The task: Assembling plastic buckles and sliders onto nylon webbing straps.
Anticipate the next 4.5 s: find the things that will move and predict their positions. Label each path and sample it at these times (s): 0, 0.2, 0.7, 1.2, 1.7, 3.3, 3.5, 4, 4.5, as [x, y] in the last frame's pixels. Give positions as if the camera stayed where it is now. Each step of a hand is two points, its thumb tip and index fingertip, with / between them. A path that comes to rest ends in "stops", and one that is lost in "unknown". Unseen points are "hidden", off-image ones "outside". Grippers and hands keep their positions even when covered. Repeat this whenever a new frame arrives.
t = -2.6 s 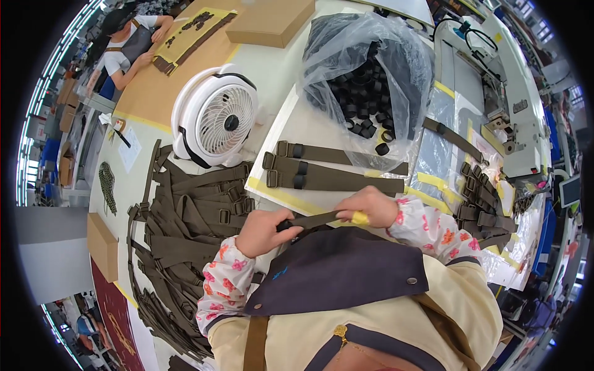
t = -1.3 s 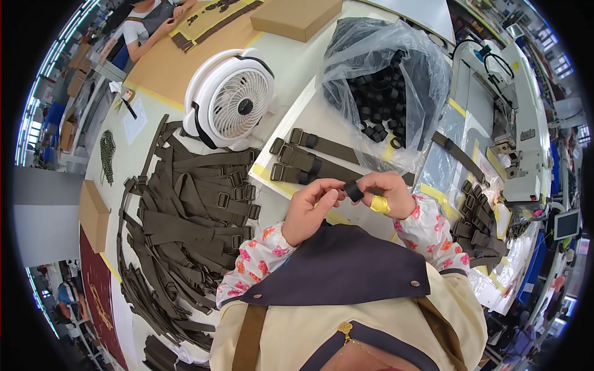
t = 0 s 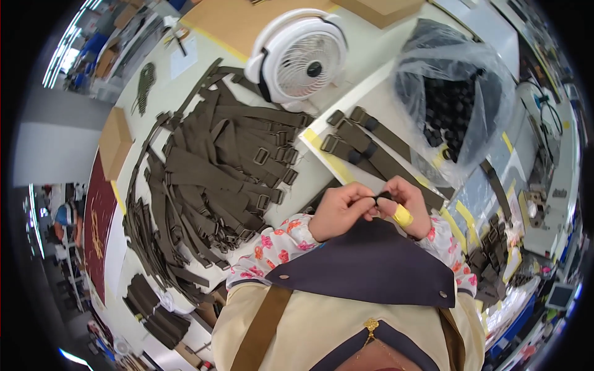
olive webbing strap with buckle: hidden hidden [226, 179] [266, 169] [300, 173] [400, 178] [406, 218] [410, 186] [388, 159]
small black keeper loop: [381, 198] [381, 211] [370, 204] [365, 192] [363, 182] [408, 187] [379, 206] [388, 176] [394, 163]
left hand: [370, 200]/[374, 200] [374, 210]/[375, 207] [241, 187]/[233, 172] [301, 179]/[300, 173] [336, 201]/[341, 191] [363, 178]/[365, 162] [383, 218]/[390, 201] [372, 182]/[377, 177] [371, 173]/[383, 167]
right hand: [382, 200]/[385, 197] [382, 211]/[385, 210] [375, 206]/[378, 203] [369, 192]/[363, 187] [365, 182]/[362, 182] [446, 215]/[438, 222] [434, 225]/[429, 220] [458, 223]/[456, 219] [441, 140]/[440, 138]

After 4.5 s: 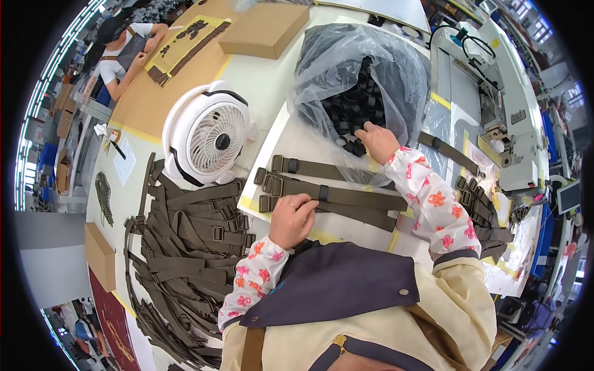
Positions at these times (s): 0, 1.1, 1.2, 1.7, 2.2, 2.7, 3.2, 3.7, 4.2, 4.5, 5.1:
olive webbing strap with buckle: hidden hidden hidden hidden [194, 257] [226, 256] [245, 253] [261, 260] [320, 220] [338, 197] [350, 182]
small black keeper loop: hidden [324, 215] [316, 217] [323, 220] [317, 221] [303, 237] [306, 219] [305, 250] [269, 233] hidden hidden
clear plastic bag of black loops: [362, 96] [362, 96] [362, 96] [362, 96] [362, 96] [362, 96] [362, 96] [362, 96] [362, 96] [362, 96] [366, 63]
left hand: [309, 210]/[315, 202] [318, 224]/[316, 216] [312, 228]/[311, 222] [323, 238]/[316, 234] [205, 260]/[189, 249] [262, 242]/[254, 239] [290, 251]/[284, 244] [301, 261]/[294, 252] [281, 238]/[276, 230] [329, 202]/[332, 183] [365, 150]/[355, 128]
right hand: [365, 141]/[363, 139] [338, 220]/[332, 212] [332, 221]/[329, 210] [323, 226]/[318, 212] [318, 225]/[312, 214] [305, 240]/[297, 232] [306, 218]/[305, 215] [302, 246]/[305, 248] [381, 213]/[380, 210] [400, 187]/[404, 163] [411, 9]/outside

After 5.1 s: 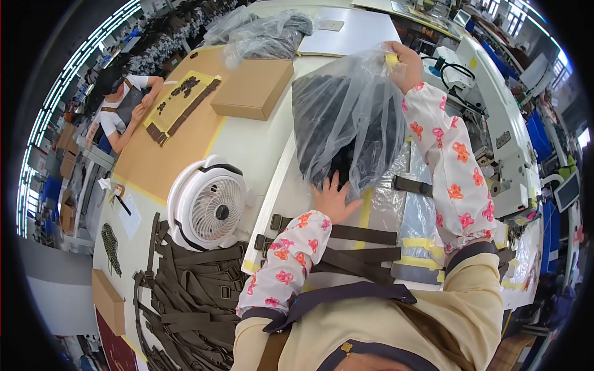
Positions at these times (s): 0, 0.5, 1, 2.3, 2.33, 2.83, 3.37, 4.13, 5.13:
clear plastic bag of black loops: [349, 122] [349, 146] [338, 150] [352, 134] [352, 134] [352, 134] [352, 134] [350, 144] [332, 167]
left hand: [357, 204]/[347, 184] [344, 221]/[347, 183] [345, 225]/[336, 188] [347, 256]/[341, 240] [336, 261]/[329, 246] [216, 367]/[214, 365] [208, 338]/[206, 335] [298, 189]/[297, 175] [289, 294]/[284, 294]
right hand: [387, 59]/[384, 45] [377, 75]/[379, 71] [363, 78]/[370, 84] [368, 161]/[362, 151] [368, 160]/[361, 150] [365, 173]/[362, 162] [343, 170]/[347, 154] [324, 186]/[330, 181] [292, 287]/[288, 280]

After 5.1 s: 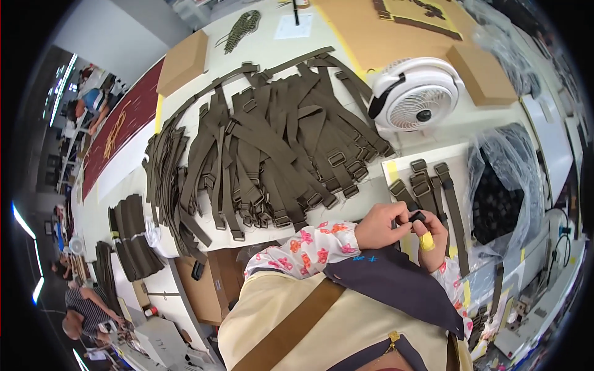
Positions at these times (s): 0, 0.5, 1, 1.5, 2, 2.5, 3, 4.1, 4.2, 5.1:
olive webbing strap with buckle: hidden [268, 144] [271, 142] [328, 173] [359, 197] [391, 203] [388, 219] [439, 212] stops
small black keeper loop: [417, 218] [408, 221] [403, 232] [388, 209] [404, 217] [418, 219] [396, 233] [441, 211] [441, 211] hidden
small black keeper loop: hidden hidden hidden hidden hidden hidden hidden hidden [480, 221] [422, 236]
left hand: [407, 224]/[403, 220] [285, 151]/[281, 131] [266, 136]/[275, 132] [371, 196]/[373, 192] [376, 215]/[391, 200] [388, 214]/[397, 208] [388, 238]/[397, 225] [422, 224]/[433, 216] [424, 224]/[435, 216] [415, 239]/[416, 228]
right hand: [415, 223]/[415, 214] [408, 223]/[407, 218] [403, 235]/[403, 230] [392, 213]/[389, 207] [405, 218]/[405, 213] [428, 218]/[424, 218] [400, 233]/[393, 237] [481, 220]/[485, 219] [479, 222]/[483, 219] [421, 242]/[424, 231]

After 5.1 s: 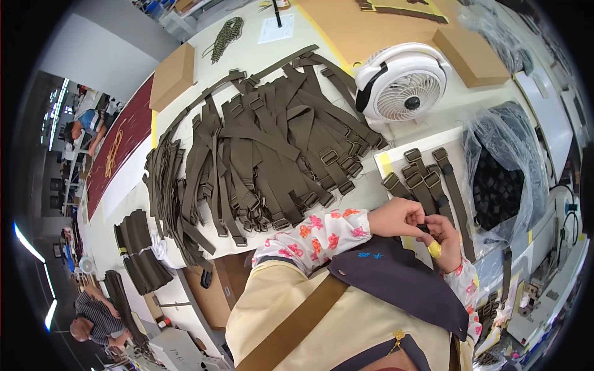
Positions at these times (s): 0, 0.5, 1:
olive webbing strap with buckle: [260, 139] [270, 139] [360, 163]
small black keeper loop: [422, 228] [416, 230] [417, 216]
left hand: [416, 232]/[416, 221] [280, 139]/[282, 128] [359, 184]/[388, 165]
right hand: [422, 234]/[425, 223] [415, 237]/[417, 227] [418, 222]/[418, 213]

